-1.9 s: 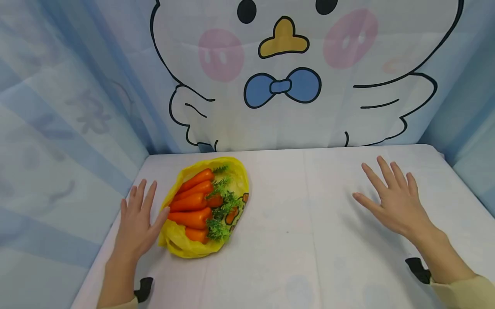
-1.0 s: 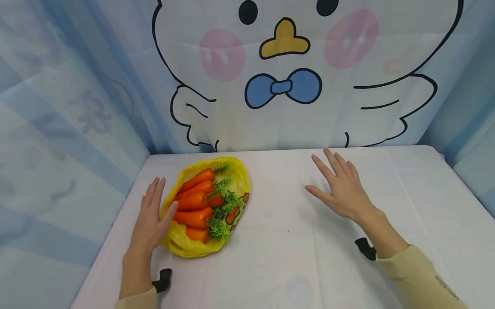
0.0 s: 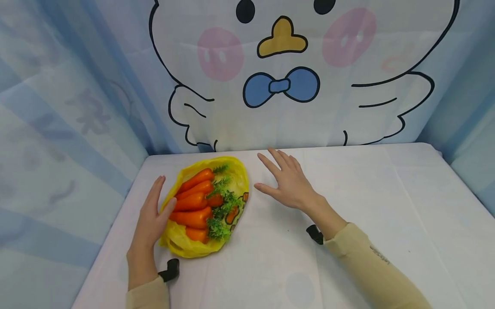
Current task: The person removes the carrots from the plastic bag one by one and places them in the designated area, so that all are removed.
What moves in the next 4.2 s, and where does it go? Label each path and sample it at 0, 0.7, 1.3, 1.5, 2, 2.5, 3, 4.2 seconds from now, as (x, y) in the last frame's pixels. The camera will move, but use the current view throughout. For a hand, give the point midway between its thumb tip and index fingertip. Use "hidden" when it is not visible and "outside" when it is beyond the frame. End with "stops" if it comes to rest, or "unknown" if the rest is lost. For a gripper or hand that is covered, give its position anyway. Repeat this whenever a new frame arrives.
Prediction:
orange carrot with green leaves: (190, 203) (190, 203) (190, 203) (190, 203) (190, 203) (189, 203) (189, 203) (199, 191)
right hand: (259, 170) (231, 170) (208, 178) (201, 183) (192, 193) (189, 200) (190, 202) (209, 191)

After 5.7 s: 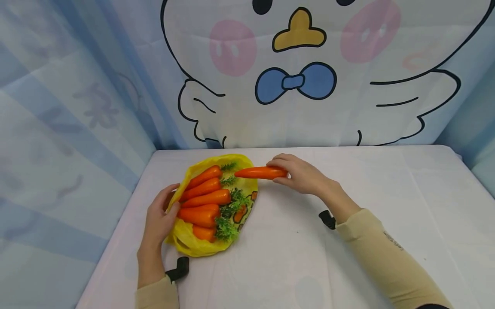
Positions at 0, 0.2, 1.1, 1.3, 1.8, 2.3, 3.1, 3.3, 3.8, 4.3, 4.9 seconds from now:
orange carrot with green leaves: (262, 173) (271, 170) (286, 171) stops
right hand: (272, 174) (280, 172) (296, 171) (296, 171) (295, 172) (296, 172) (296, 169) (292, 168) (271, 169) (246, 175) (220, 185)

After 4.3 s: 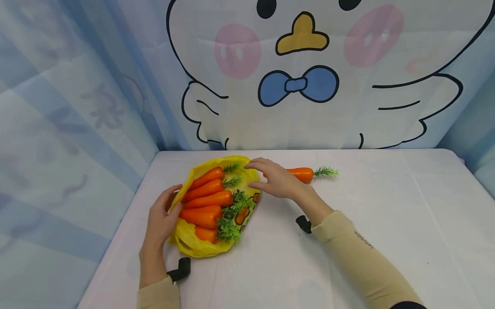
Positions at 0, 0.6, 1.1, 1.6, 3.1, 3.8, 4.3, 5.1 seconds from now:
orange carrot with green leaves: (200, 218) (200, 218) (200, 218) (200, 218) (199, 212) (218, 200) (241, 189) (274, 183)
right hand: (248, 176) (223, 186) (210, 196) (201, 209) (206, 212) (228, 200) (247, 193) (279, 186)

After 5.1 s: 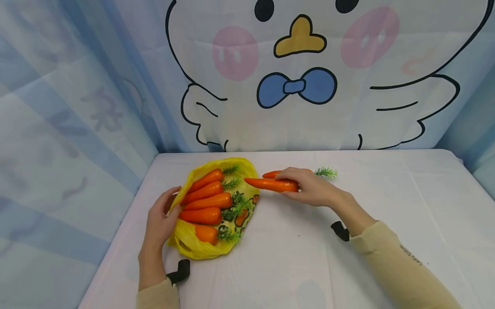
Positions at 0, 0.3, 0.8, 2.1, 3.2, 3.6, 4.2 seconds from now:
orange carrot with green leaves: (273, 185) (281, 186) (287, 189) (289, 194) (291, 188) stops
right hand: (278, 188) (287, 189) (292, 191) (302, 193) (306, 188) stops

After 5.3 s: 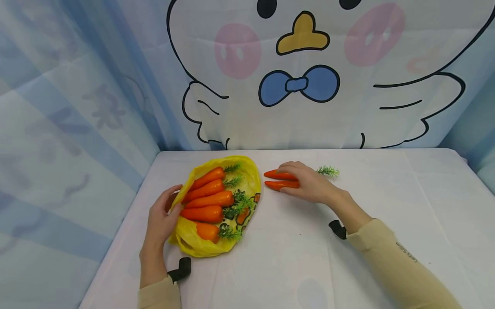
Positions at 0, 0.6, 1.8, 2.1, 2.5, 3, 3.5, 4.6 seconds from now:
right hand: (279, 182) (251, 184) (222, 192) (220, 195) (220, 197) (219, 198) (220, 199) (223, 197)

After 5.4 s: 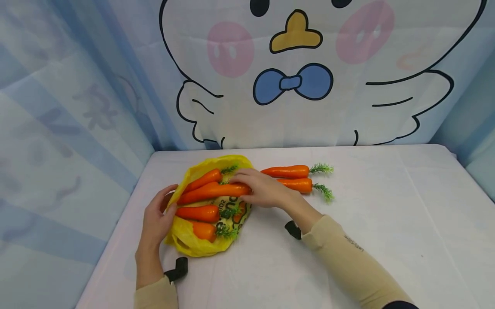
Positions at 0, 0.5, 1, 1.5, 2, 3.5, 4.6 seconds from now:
orange carrot with green leaves: (228, 190) (245, 189) (261, 191) (276, 198) (286, 202) (290, 205) (287, 197)
right hand: (237, 191) (254, 191) (271, 192) (286, 198) (297, 202) (304, 207) (300, 199)

